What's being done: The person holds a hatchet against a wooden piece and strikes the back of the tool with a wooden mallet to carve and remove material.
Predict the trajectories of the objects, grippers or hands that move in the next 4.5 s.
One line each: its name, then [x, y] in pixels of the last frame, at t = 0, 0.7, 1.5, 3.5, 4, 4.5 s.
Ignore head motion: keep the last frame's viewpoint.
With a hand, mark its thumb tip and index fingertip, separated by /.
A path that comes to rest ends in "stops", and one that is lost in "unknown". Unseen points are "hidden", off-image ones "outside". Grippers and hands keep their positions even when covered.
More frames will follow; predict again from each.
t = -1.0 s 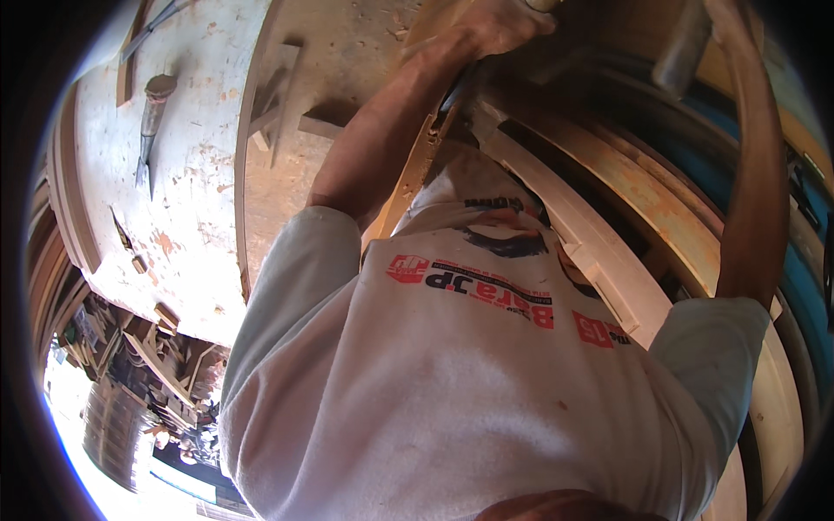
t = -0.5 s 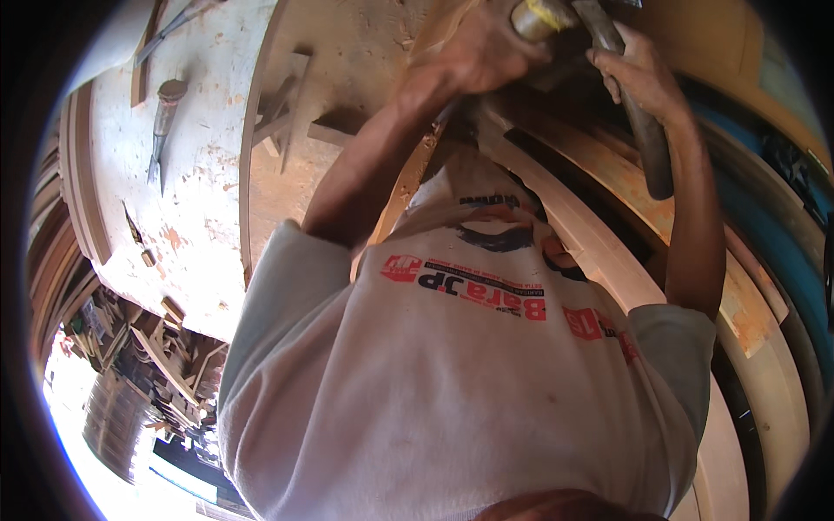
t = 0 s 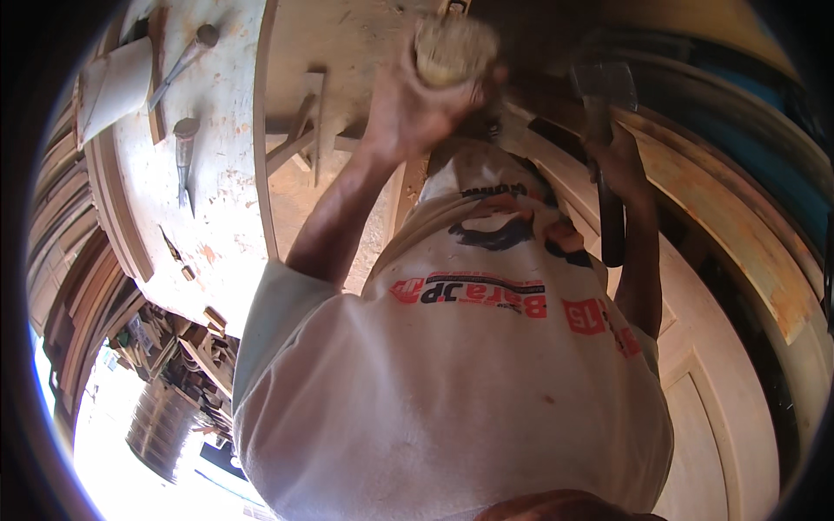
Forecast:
wooden-handled chisel with yellow band: [453, 55] [442, 39] [436, 21] [455, 32] [462, 28] [331, 198]
hatchet with wooden handle: [605, 143] [579, 154] [584, 120] [628, 2] [615, 29] [595, 131]
left hand: [498, 93]/[470, 53] outside outside outside outside [414, 150]/[394, 131]
right hand: [584, 138]/[587, 125] [565, 172]/[572, 162] [561, 117]/[570, 109] outside [562, 8]/[571, 2] [572, 128]/[577, 130]

